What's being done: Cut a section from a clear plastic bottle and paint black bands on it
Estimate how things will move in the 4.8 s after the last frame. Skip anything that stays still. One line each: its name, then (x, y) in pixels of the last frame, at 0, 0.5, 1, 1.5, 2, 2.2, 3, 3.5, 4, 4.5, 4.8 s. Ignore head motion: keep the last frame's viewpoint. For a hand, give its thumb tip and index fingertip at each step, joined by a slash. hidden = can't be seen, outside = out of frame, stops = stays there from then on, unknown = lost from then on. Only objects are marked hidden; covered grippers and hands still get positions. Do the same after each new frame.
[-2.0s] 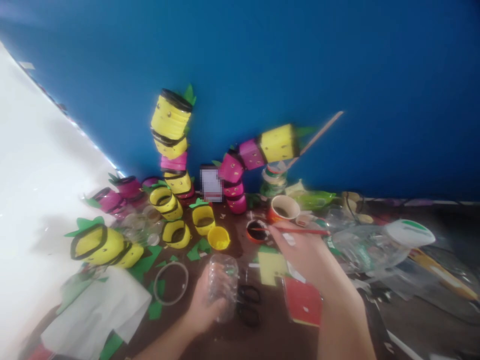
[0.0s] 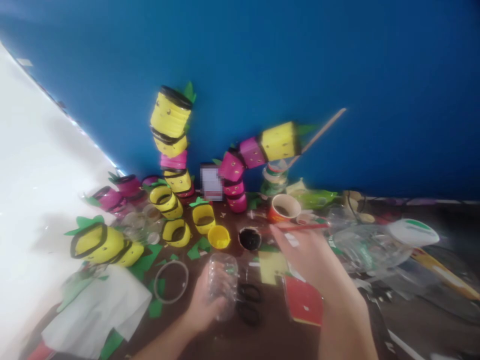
clear plastic bottle section: (223, 285) (223, 285) (223, 286) (223, 285) (223, 286) (222, 287) (218, 275) (222, 283) (220, 284) (224, 284) (224, 284)
red-handled paintbrush: (294, 228) (298, 229) (292, 231) (290, 233) (298, 232) (325, 223) (321, 280) (318, 324) (314, 323) (325, 339) (323, 334)
left hand: (223, 299)/(222, 267) (223, 300)/(222, 268) (223, 300)/(223, 269) (223, 300)/(223, 270) (223, 299)/(223, 268) (224, 298)/(225, 270) (226, 290)/(219, 266) (226, 297)/(220, 266) stops
right hand: (274, 226)/(270, 237) (272, 226)/(268, 236) (270, 229)/(265, 236) (272, 231)/(264, 236) (274, 228)/(269, 234) (291, 221)/(290, 232) unknown

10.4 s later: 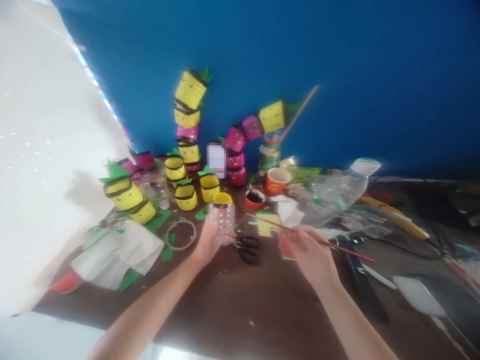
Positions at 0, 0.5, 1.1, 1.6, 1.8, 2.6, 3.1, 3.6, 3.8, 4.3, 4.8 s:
red-handled paintbrush: (306, 236) (309, 233) (308, 235) (310, 236) (310, 236) (313, 240) (324, 240) (325, 242) (317, 242) (321, 244) (323, 240)

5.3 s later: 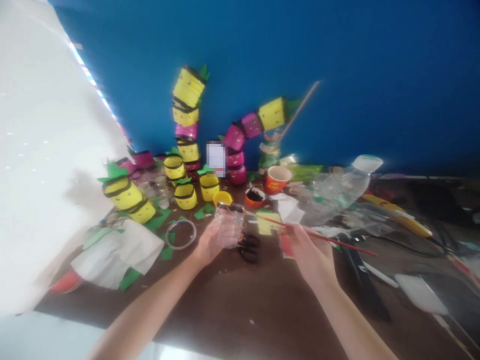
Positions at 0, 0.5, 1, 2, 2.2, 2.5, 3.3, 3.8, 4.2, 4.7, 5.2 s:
red-handled paintbrush: (310, 233) (314, 232) (307, 196) (310, 197) (320, 212) (317, 225) (303, 234) (307, 235) (312, 237) (318, 236) (321, 236)
left hand: (219, 224)/(233, 218) (214, 218)/(232, 218) (215, 220)/(226, 214) (220, 218)/(229, 214) (222, 221)/(229, 214) (229, 228)/(232, 211) (236, 237)/(233, 215) stops
right hand: (295, 225)/(289, 225) (300, 223)/(295, 223) (279, 192)/(272, 195) (281, 193)/(276, 199) (298, 202)/(290, 207) (305, 214)/(302, 215) (288, 227)/(284, 224) (290, 225)/(287, 224) (289, 228)/(287, 225) (295, 225)/(295, 224) (298, 225)/(296, 225)

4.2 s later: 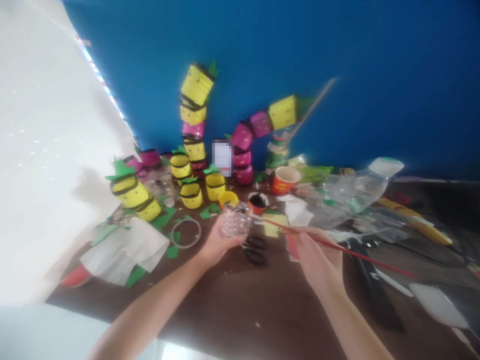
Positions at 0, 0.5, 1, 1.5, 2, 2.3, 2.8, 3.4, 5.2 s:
red-handled paintbrush: (324, 243) (331, 242) (334, 242) (334, 243) (332, 244) (335, 243) (335, 242) (319, 233) (356, 241)
right hand: (300, 232)/(297, 229) (306, 229)/(305, 229) (309, 230)/(307, 229) (311, 231)/(309, 230) (308, 232)/(306, 230) (313, 232)/(311, 230) (314, 233)/(311, 230) (310, 225)/(301, 227) (323, 222)/(316, 222)

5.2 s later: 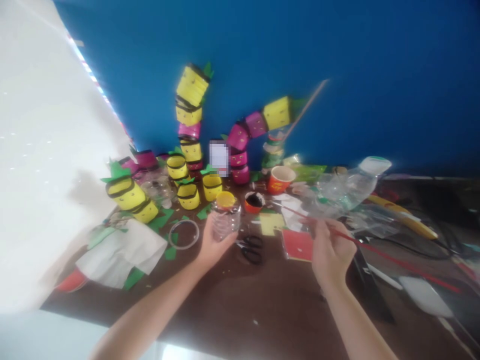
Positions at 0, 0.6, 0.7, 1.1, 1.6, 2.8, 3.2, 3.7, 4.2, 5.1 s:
clear plastic bottle section: (226, 220) (224, 218) (224, 219) (225, 219) (233, 222) (234, 225) (235, 226) (235, 228) (233, 227) (229, 221)
red-handled paintbrush: (349, 238) (290, 207) (298, 206) (327, 214) (328, 233) (330, 237) (318, 235) (319, 236) (320, 233) (293, 197)
left hand: (237, 232)/(225, 213) (231, 231)/(226, 210) (231, 231)/(226, 211) (231, 228)/(227, 211) (234, 230)/(233, 216) (231, 232)/(238, 218) (230, 232)/(240, 220) (229, 233)/(242, 221) (227, 232)/(241, 221) (232, 229)/(232, 213)
right hand: (318, 220)/(311, 220) (270, 203)/(268, 206) (272, 203)/(269, 206) (293, 203)/(287, 207) (314, 223)/(312, 225) (311, 225)/(309, 229) (303, 226)/(301, 230) (306, 227)/(305, 229) (308, 224)/(307, 227) (273, 197)/(271, 203)

